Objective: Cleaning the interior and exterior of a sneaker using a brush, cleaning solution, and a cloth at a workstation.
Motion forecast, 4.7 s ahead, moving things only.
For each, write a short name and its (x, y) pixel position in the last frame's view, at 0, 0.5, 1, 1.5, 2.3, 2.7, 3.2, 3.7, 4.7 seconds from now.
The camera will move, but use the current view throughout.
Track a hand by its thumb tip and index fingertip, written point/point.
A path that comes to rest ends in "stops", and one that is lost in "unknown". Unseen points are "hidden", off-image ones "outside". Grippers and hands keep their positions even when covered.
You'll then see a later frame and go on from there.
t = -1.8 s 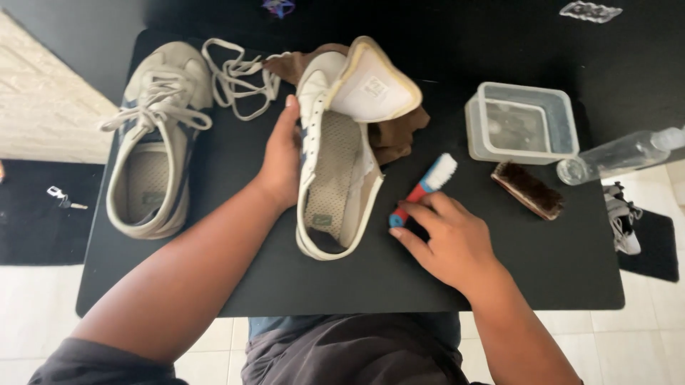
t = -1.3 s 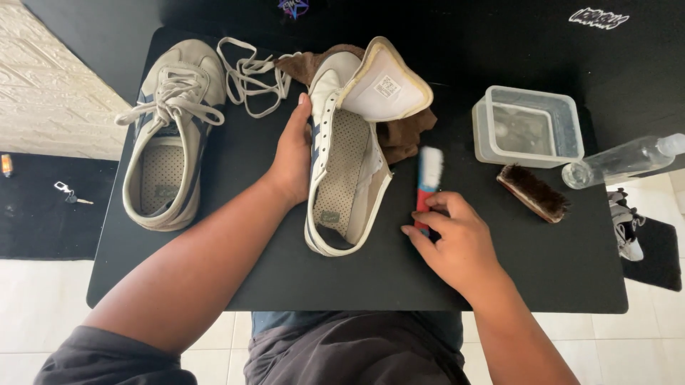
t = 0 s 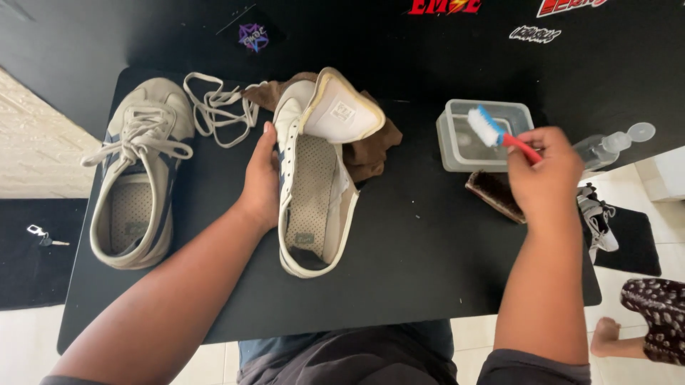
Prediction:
unlaced white sneaker with blue stripes: (312, 179) (312, 181) (314, 177) (314, 176) (313, 178) (313, 181) (313, 181) (313, 184) (328, 209)
red and blue scrub brush: (507, 140) (493, 143) (488, 143) (485, 143) (484, 142) (514, 126) (507, 146) (509, 166) (332, 202)
left hand: (271, 125)/(312, 125) (276, 108)/(318, 134) (276, 108)/(317, 140) (277, 108)/(320, 142) (281, 104)/(323, 135) (272, 125)/(310, 128) (272, 126)/(311, 132) (267, 130)/(312, 134) (282, 150)/(321, 163)
right hand: (517, 149)/(518, 140) (505, 151)/(500, 143) (501, 148)/(489, 144) (501, 148)/(486, 145) (488, 151)/(487, 147) (527, 132)/(515, 125) (520, 156)/(508, 144) (525, 175)/(528, 163) (335, 218)/(332, 205)

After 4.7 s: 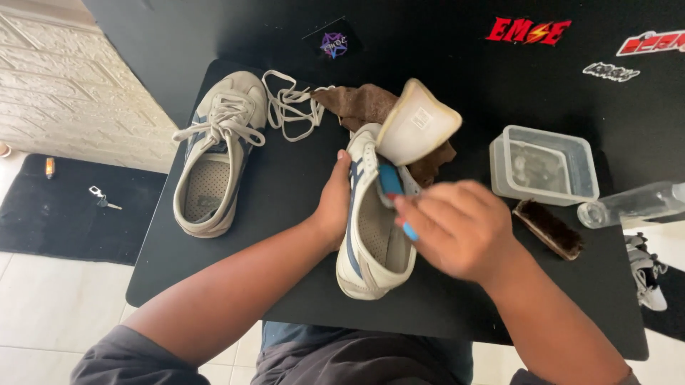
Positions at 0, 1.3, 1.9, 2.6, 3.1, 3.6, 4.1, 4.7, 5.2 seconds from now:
unlaced white sneaker with blue stripes: (377, 211) (370, 196) (371, 198) (373, 205) (373, 206) (371, 199) (371, 201) (367, 198) (363, 211)
red and blue scrub brush: (397, 201) (389, 173) (390, 171) (394, 187) (397, 165) (389, 198) (385, 213) (383, 211) (396, 166)
left hand: (345, 149)/(375, 166) (330, 134)/(361, 146) (335, 133)/(367, 157) (344, 137)/(375, 162) (345, 140)/(375, 163) (340, 132)/(365, 158) (340, 137)/(367, 158) (336, 135)/(360, 156) (339, 142)/(364, 173)
right hand: (398, 216)/(397, 204) (396, 200)/(391, 185) (400, 199)/(387, 175) (397, 232)/(387, 201) (402, 191)/(390, 169) (389, 230)/(387, 212) (384, 253)/(381, 224) (385, 265)/(374, 229) (403, 200)/(394, 169)

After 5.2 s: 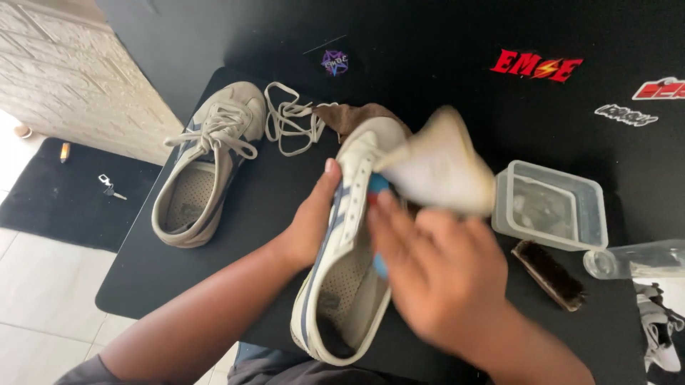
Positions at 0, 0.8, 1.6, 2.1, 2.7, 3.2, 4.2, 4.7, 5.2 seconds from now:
unlaced white sneaker with blue stripes: (351, 237) (353, 224) (333, 192) (345, 211) (345, 214) (341, 216) (346, 227) (345, 232) (344, 235)
red and blue scrub brush: (377, 205) (373, 205) (340, 289) (357, 237) (363, 224) (363, 212) (366, 227) (375, 202) (365, 231)
left hand: (333, 164)/(357, 198) (320, 155)/(356, 187) (280, 132)/(315, 138) (298, 142)/(332, 162) (310, 143)/(338, 164) (296, 148)/(330, 142) (319, 151)/(352, 171) (326, 155)/(358, 192) (327, 155)/(358, 181)
right hand: (380, 243)/(374, 208) (382, 247)/(371, 211) (330, 351)/(331, 310) (351, 300)/(350, 249) (361, 269)/(360, 227) (369, 252)/(362, 214) (361, 285)/(358, 236) (387, 241)/(368, 206) (359, 288)/(360, 250)

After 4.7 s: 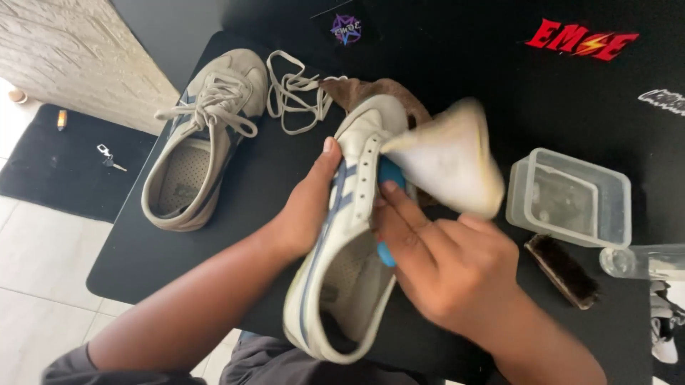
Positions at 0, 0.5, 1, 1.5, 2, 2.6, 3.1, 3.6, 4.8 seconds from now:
unlaced white sneaker with blue stripes: (349, 225) (348, 227) (350, 233) (349, 235) (345, 225) (346, 219) (335, 198) (334, 190) (341, 203)
red and blue scrub brush: (386, 200) (374, 232) (361, 274) (375, 242) (387, 203) (372, 225) (356, 236) (333, 304) (344, 275)
left hand: (332, 140)/(365, 182) (332, 140)/(365, 169) (347, 150)/(360, 189) (343, 152)/(364, 208) (324, 139)/(363, 165) (319, 136)/(349, 183) (292, 122)/(338, 127) (287, 114)/(323, 135) (299, 125)/(330, 133)
right hand: (398, 246)/(378, 203) (364, 297)/(367, 252) (369, 356)/(344, 300) (362, 304)/(349, 263) (399, 247)/(374, 201) (366, 285)/(358, 235) (355, 312)/(348, 264) (316, 371)/(322, 310) (333, 301)/(330, 289)

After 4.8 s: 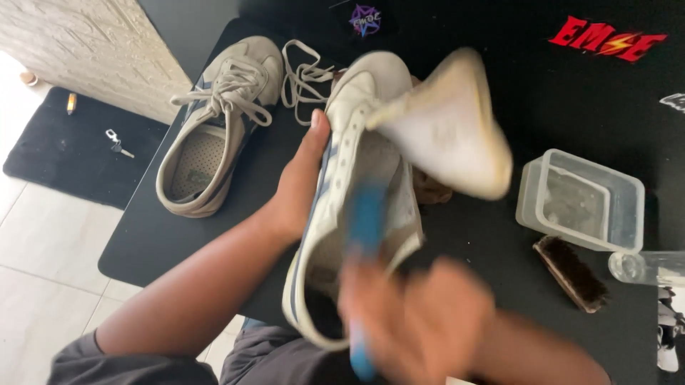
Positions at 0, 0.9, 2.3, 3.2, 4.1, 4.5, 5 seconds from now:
red and blue scrub brush: (363, 265) (387, 221) (360, 261) (380, 218) (411, 221) (383, 248) (377, 225)
left hand: (319, 114)/(347, 124) (320, 124)/(364, 136) (315, 109)/(354, 132) (324, 117)/(359, 162) (317, 114)/(342, 122) (311, 112)/(346, 130) (328, 123)/(359, 159)
right hand: (351, 291)/(348, 279) (374, 270)/(371, 226) (347, 303)/(361, 294) (372, 284)/(372, 249) (422, 261)/(423, 212) (387, 319)/(387, 291) (374, 287)/(385, 274)

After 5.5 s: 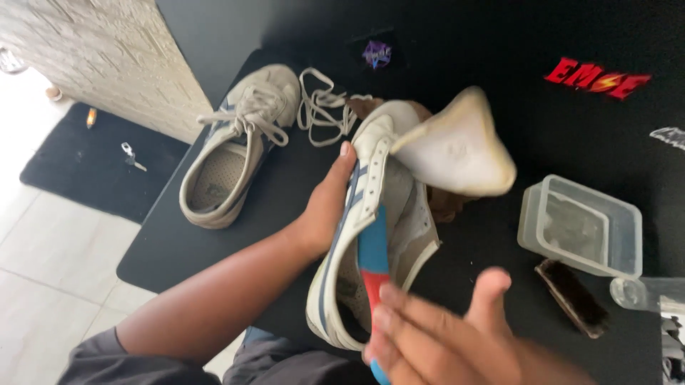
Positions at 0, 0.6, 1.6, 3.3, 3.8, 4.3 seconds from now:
red and blue scrub brush: (376, 283) (386, 239) (382, 243) (391, 227) (358, 293) (378, 253)
left hand: (349, 145)/(366, 182) (356, 150)/(376, 186) (350, 145)/(371, 174) (352, 149)/(376, 182) (349, 143)/(383, 160) (350, 151)/(383, 191)
right hand: (373, 352)/(377, 346) (388, 310)/(393, 297) (375, 306)/(384, 291) (411, 282)/(390, 276) (440, 305)/(421, 318) (365, 331)/(377, 311)

